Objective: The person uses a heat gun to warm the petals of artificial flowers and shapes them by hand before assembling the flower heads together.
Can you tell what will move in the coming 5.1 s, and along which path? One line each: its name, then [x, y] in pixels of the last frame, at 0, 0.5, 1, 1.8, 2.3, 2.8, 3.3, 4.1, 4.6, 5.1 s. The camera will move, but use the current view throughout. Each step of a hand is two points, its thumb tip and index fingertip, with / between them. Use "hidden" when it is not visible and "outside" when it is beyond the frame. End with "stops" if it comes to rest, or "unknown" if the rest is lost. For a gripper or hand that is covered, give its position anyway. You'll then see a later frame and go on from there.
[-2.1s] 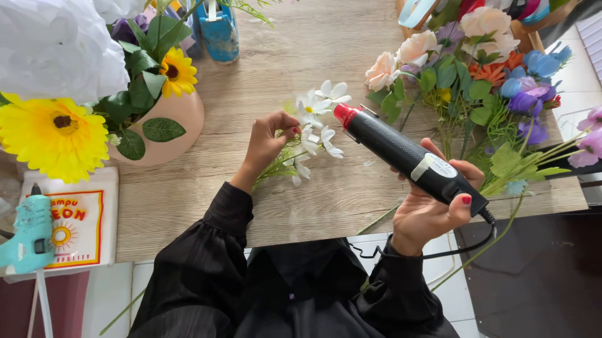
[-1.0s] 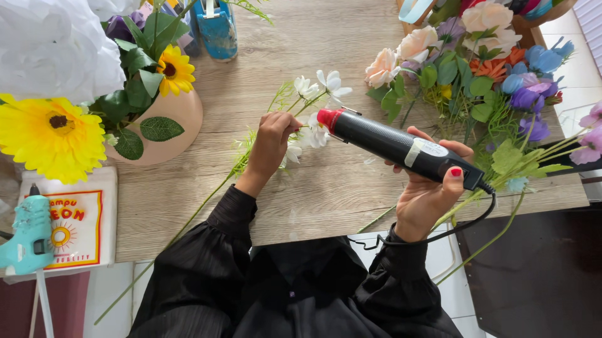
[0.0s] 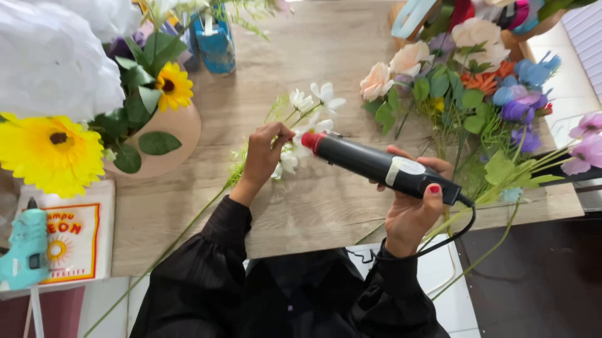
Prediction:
black heat gun with red nozzle: [378, 166] [393, 157] [397, 164] [375, 169] [404, 165] [400, 171] [391, 170] [389, 165] [384, 155] [398, 175]
right hand: [437, 183]/[425, 162] [450, 178]/[439, 156] [454, 184]/[444, 161] [434, 189]/[422, 163] [448, 188]/[446, 163] [441, 195]/[441, 168] [430, 187]/[429, 165] [431, 180]/[428, 156] [438, 176]/[428, 147] [441, 199]/[440, 171]

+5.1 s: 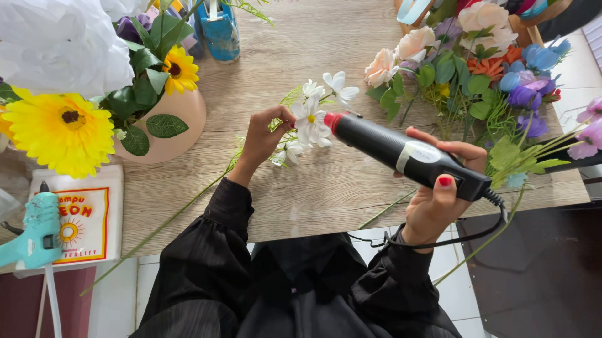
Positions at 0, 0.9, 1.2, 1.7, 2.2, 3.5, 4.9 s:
black heat gun with red nozzle: [403, 155] [413, 169] [410, 180] [384, 149] [356, 137] [329, 176] [351, 163]
long stem of white artificial flowers: [293, 141] [289, 139] [288, 139] [289, 138] [294, 145] [285, 138] [283, 129]
left hand: [297, 124]/[298, 123] [289, 122]/[285, 120] [288, 122]/[284, 120] [287, 122]/[281, 117] [298, 129]/[293, 118] [284, 111]/[257, 104] [277, 105]/[263, 104]
right hand: [445, 176]/[444, 151] [470, 204]/[462, 173] [480, 223]/[461, 189] [368, 180]/[383, 163] [337, 177]/[337, 164] [333, 229]/[347, 209] [380, 212]/[384, 189]

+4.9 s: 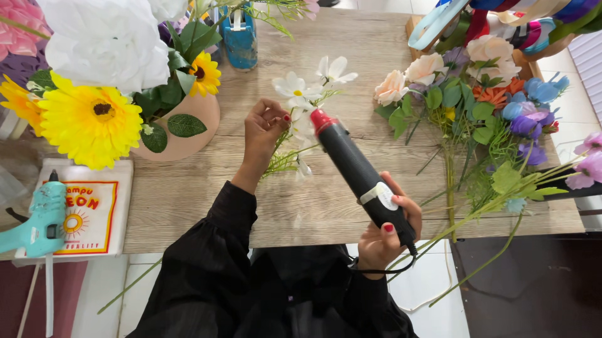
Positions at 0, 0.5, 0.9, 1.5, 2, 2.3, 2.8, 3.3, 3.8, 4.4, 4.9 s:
black heat gun with red nozzle: [362, 175] [366, 165] [371, 172] [430, 200] [412, 212] [415, 203] [384, 158] [356, 140] [360, 136] stops
long stem of white artificial flowers: [294, 138] [295, 138] [295, 137] [296, 147] [295, 148] [295, 148] [289, 146] [290, 149] [294, 153] [298, 156] [299, 157]
left hand: [291, 114]/[277, 112] [288, 117]/[287, 107] [289, 119]/[287, 110] [303, 131]/[303, 127] [299, 131]/[303, 129] [302, 130]/[303, 133] [293, 128]/[289, 121] [297, 135]/[292, 119] [300, 136]/[300, 125] [306, 142]/[305, 135] [307, 145]/[303, 142]
right hand: [389, 223]/[392, 203] [408, 209]/[405, 185] [417, 213]/[413, 186] [503, 265]/[491, 229] [478, 261]/[471, 229] [472, 259]/[469, 231] [367, 193]/[379, 180] [358, 188]/[335, 170] [305, 157]/[317, 132] [311, 162]/[316, 131] [318, 149]/[323, 129]

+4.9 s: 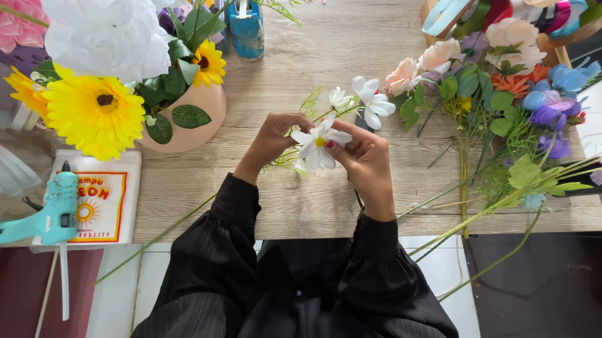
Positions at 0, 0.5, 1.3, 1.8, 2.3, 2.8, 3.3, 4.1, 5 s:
long stem of white artificial flowers: [306, 151] [305, 154] [307, 153] [312, 150] [309, 148] [314, 140] [325, 134] [327, 134] [315, 142]
left hand: [314, 138]/[310, 136] [315, 142]/[311, 139] [314, 143]/[314, 137] [316, 139]/[318, 125] [318, 138]/[315, 129] [315, 134]/[310, 125] [322, 143]/[327, 134] [319, 127]/[328, 109] [318, 127]/[308, 127]
right hand: [325, 143]/[330, 122] [330, 140]/[329, 130] [330, 135]/[328, 133] [381, 136]/[372, 142] [319, 137]/[325, 142] [375, 126]/[366, 127] [349, 99]/[351, 107] [330, 110]/[343, 102] [324, 131]/[329, 113]

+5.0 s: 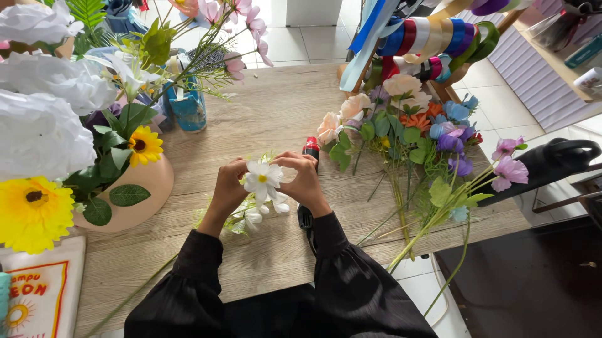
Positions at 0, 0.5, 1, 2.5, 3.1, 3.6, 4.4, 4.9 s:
black heat gun with red nozzle: [309, 169] [309, 169] [309, 169] [329, 213] [344, 215] [350, 219] [360, 225] [364, 224]
long stem of white artificial flowers: [261, 195] [259, 197] [256, 198] [250, 198] [248, 201] [248, 201] [253, 196] [256, 193]
left hand: [262, 182]/[252, 183] [262, 180]/[261, 174] [260, 178]/[254, 175] [261, 180]/[258, 177] [256, 180]/[252, 178] [257, 181]/[252, 180] [261, 179]/[259, 174] [257, 181]/[260, 171]
right hand: [266, 185]/[267, 168] [268, 188]/[268, 171] [306, 188]/[306, 176] [379, 320]/[354, 222] [370, 261]/[364, 232] [373, 277]/[374, 225] [405, 268]/[391, 231] [401, 283]/[399, 238]

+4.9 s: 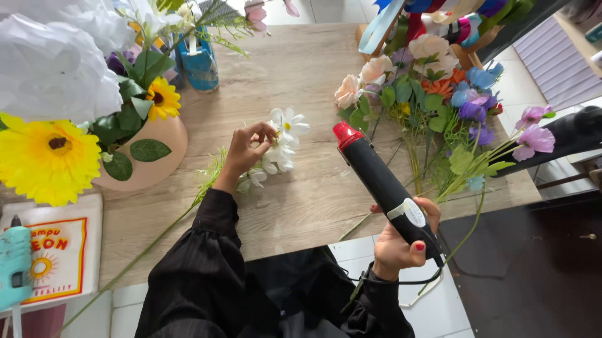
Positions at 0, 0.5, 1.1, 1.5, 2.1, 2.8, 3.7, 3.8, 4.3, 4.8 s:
black heat gun with red nozzle: [385, 188] [382, 179] [385, 182] [383, 181] [385, 181] [377, 183] [370, 187] [371, 189] [364, 205] [370, 195]
right hand: [421, 243]/[419, 202] [415, 242]/[418, 201] [410, 242]/[415, 202] [406, 236]/[410, 201] [404, 239]/[410, 196] [407, 241]/[409, 196] [408, 237]/[404, 196] [410, 238]/[404, 198] [395, 249]/[398, 208] [398, 239]/[405, 202]

